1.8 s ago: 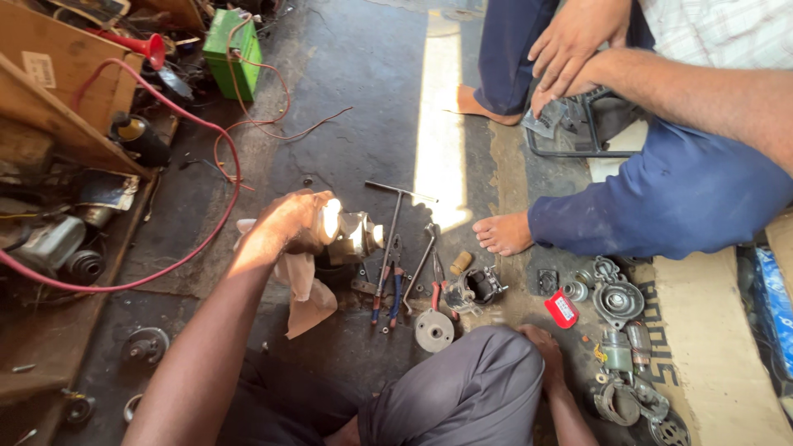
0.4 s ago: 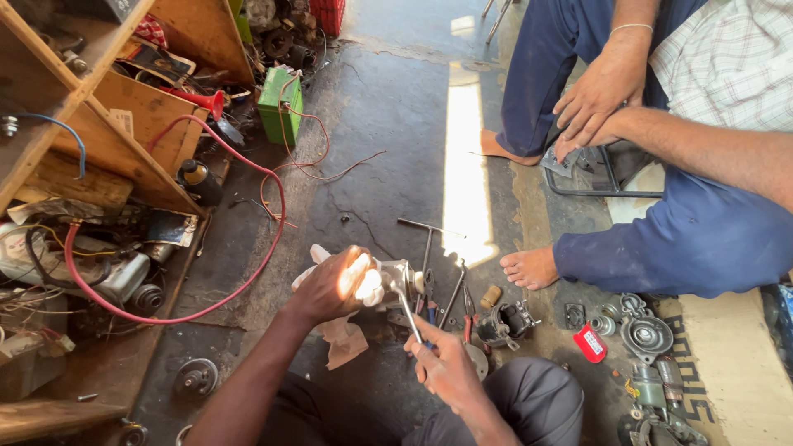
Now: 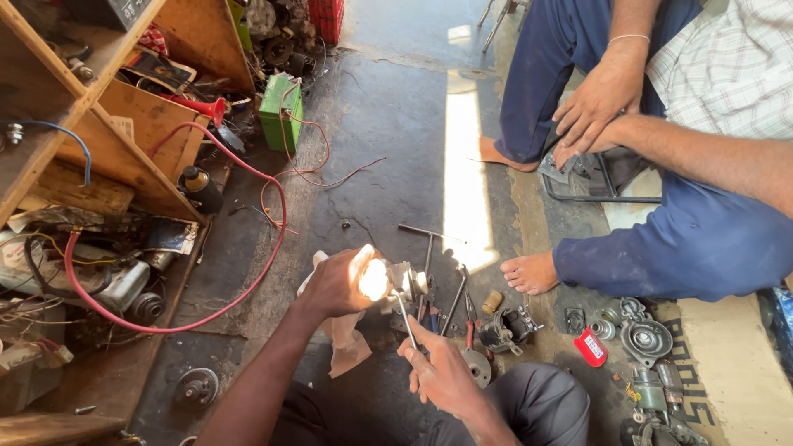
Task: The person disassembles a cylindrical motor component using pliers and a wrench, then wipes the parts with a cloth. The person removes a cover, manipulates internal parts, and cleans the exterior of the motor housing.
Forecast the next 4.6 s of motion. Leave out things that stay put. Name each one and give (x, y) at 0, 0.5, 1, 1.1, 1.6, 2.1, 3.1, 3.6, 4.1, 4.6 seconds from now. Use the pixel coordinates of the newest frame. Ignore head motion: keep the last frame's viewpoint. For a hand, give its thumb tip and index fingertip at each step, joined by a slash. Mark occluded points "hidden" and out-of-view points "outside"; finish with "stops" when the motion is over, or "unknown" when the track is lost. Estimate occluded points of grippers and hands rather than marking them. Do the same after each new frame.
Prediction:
metal starter motor assembly: (389, 282) (393, 281) (402, 276) (404, 271) (395, 272) (392, 286) (392, 276) stops
silver combination wrench: (411, 336) (415, 334) (417, 325) (422, 326) (416, 323) (423, 343) (422, 329) (423, 327) (424, 328) (429, 333)
left hand: (383, 289)/(375, 262) (384, 281)/(376, 256) (392, 258)/(383, 242) (392, 262)/(383, 246) (386, 279)/(379, 254) (375, 298)/(373, 268) (377, 280)/(370, 256) (375, 283)/(360, 263) (373, 290)/(363, 268) (375, 278)/(370, 263)
right hand: (413, 353)/(409, 318) (408, 332)/(428, 287) (393, 344)/(433, 286) (402, 345)/(450, 286) (403, 335)/(423, 300) (420, 343)/(468, 276) (411, 340)/(426, 318) (406, 337)/(411, 330) (411, 359)/(458, 285) (404, 342)/(447, 279)

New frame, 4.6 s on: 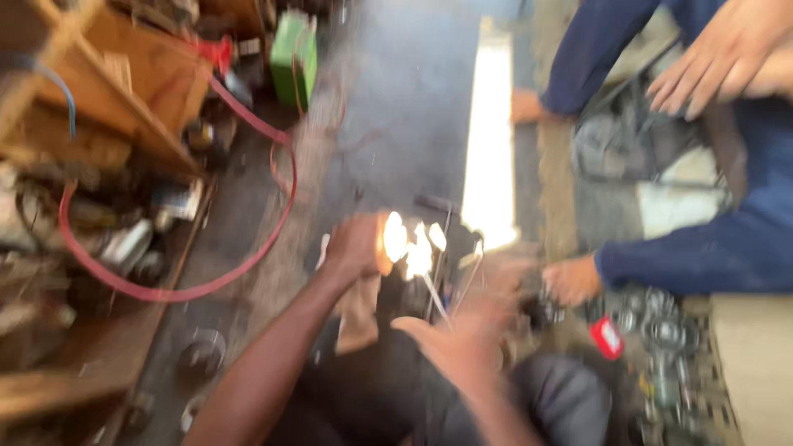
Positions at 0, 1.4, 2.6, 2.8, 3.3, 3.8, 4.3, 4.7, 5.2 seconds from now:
metal starter motor assembly: (408, 249) (405, 248) (390, 242) (389, 241) (386, 240) (391, 241) (392, 240) (393, 235) (386, 236)
pale pinkish-white cloth: (357, 301) (347, 276) (336, 255) (336, 255) (336, 262) (319, 238) (317, 235) (319, 234) (324, 263)
silver combination wrench: (442, 312) (442, 299) (406, 296) (410, 291) (410, 285) (418, 291) (418, 289) (420, 283) (409, 281)
left hand: (387, 250)/(383, 234) (396, 248)/(390, 217) (388, 212)/(380, 195) (386, 212)/(384, 188) (359, 248)/(382, 196) (364, 240)/(370, 211) (369, 242)/(379, 216) (371, 234)/(378, 211) (358, 238)/(368, 216)
right hand: (415, 319)/(465, 258) (428, 298)/(423, 272) (399, 288)/(389, 284) (401, 287)/(393, 282) (406, 290)/(401, 273) (410, 287)/(400, 288) (405, 301)/(418, 311) (414, 303)/(421, 302) (399, 283)/(405, 282)

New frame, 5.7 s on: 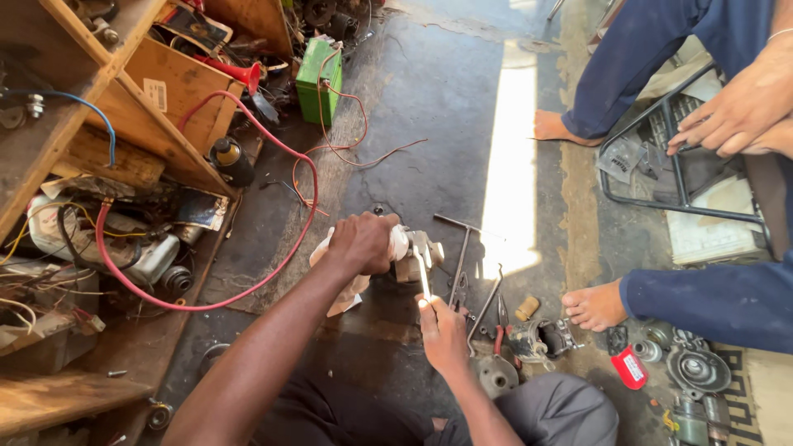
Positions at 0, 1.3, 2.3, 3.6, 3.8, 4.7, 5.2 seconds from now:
pale pinkish-white cloth: (341, 268) (338, 261) (338, 259) (334, 257) (334, 257) (331, 252) (330, 250)
silver combination wrench: (428, 296) (415, 279) (441, 239) (432, 238) (431, 241) (465, 296) (459, 275)
right hand: (425, 305)/(421, 306) (412, 290)/(409, 287) (420, 255)/(424, 249) (417, 257)/(417, 247) (418, 257)/(418, 248) (447, 298)/(453, 295) (463, 285)/(461, 280)

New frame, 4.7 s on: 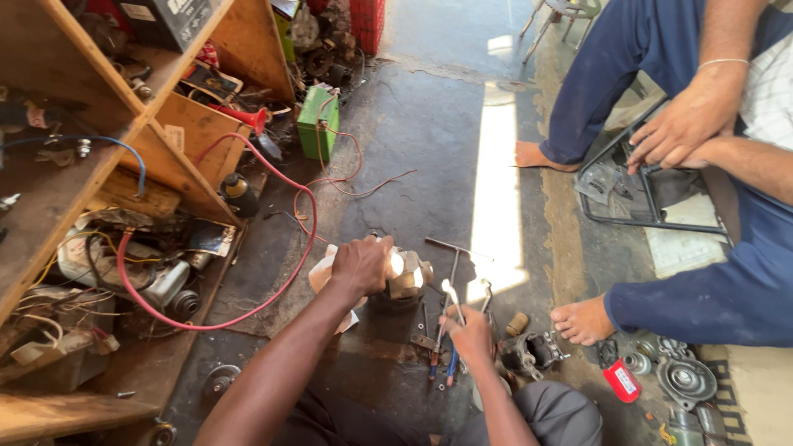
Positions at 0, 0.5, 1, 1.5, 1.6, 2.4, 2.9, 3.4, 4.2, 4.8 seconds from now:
metal starter motor assembly: (400, 278) (400, 279) (399, 281) (400, 281) (401, 283) (401, 284) (401, 288) (404, 290) (408, 293) (411, 294)
silver combination wrench: (460, 316) (450, 294) (453, 261) (425, 220) (417, 217) (433, 221) (421, 221) (422, 223) (427, 226) (435, 229)
left hand: (375, 274)/(381, 253) (374, 288)/(382, 265) (379, 285)/(387, 264) (379, 284)/(386, 267) (376, 286)/(385, 268) (378, 289)/(385, 272) (379, 292)/(386, 278) (383, 293)/(392, 281) (387, 299)/(395, 287) (391, 301)/(398, 289)
right hand: (441, 319)/(448, 316) (454, 303)/(452, 298) (452, 263)/(439, 267) (415, 225)/(422, 234) (403, 212)/(420, 228) (427, 210)/(430, 227) (415, 205)/(413, 213) (415, 213)/(416, 219) (422, 214)/(424, 224) (427, 206)/(432, 224)

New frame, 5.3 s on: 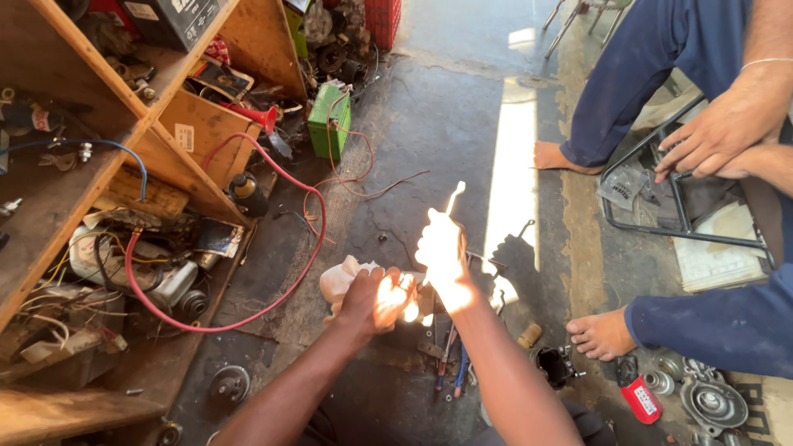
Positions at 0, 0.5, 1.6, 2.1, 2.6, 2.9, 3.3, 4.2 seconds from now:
metal starter motor assembly: (415, 299) (414, 291) (408, 286) (410, 283) (417, 283) (417, 280) stops
pale pinkish-white cloth: (341, 281) (339, 273) (351, 282) (357, 277) stops
silver combination wrench: (444, 232) (439, 217) (437, 244) (449, 251) (453, 245) (465, 255) (468, 292) (455, 320)
left hand: (397, 304)/(404, 289) (387, 311)/(399, 275) (397, 297)/(407, 278) (379, 301)/(394, 278) (386, 297)/(402, 282) stops
right hand: (436, 210)/(444, 228) (433, 201)/(438, 216) (435, 226)/(438, 247) (441, 235)/(448, 253) (452, 218)/(456, 242) (467, 239)/(459, 251) (471, 292)/(461, 275) (438, 324)/(440, 297)

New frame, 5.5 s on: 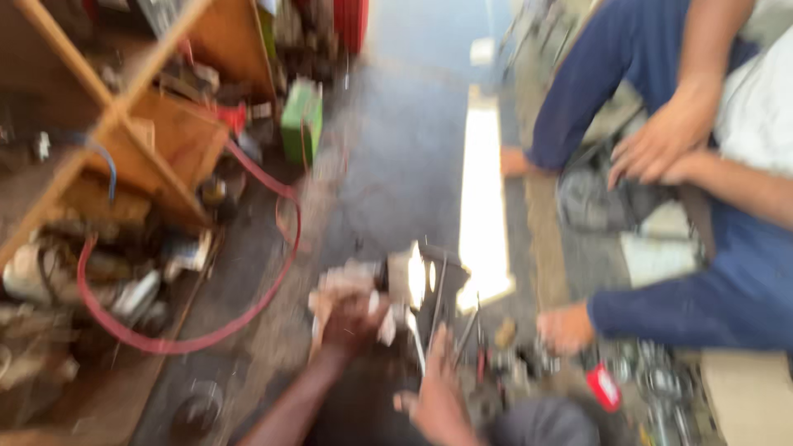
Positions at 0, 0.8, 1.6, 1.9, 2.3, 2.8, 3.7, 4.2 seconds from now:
pale pinkish-white cloth: (343, 291) (338, 308) (342, 299) (343, 307) (341, 300) (337, 301) (364, 311) (350, 311)
silver combination wrench: (421, 356) (440, 366) (438, 368) (433, 364) (437, 359) (456, 273) (415, 247) (418, 248)
left hand: (379, 281)/(384, 270) (382, 314)/(387, 302) (387, 308)/(390, 299) (392, 312)/(396, 308) (382, 309)/(391, 293) (374, 309)/(381, 289) (380, 304)/(374, 292) (370, 313)/(379, 287)
right hand: (396, 376)/(445, 303) (418, 363)/(419, 368) (430, 375)/(478, 334) (422, 389)/(425, 383) (423, 366)/(421, 374) (452, 295)/(450, 284) (415, 259)/(408, 255) (415, 257)/(411, 252)

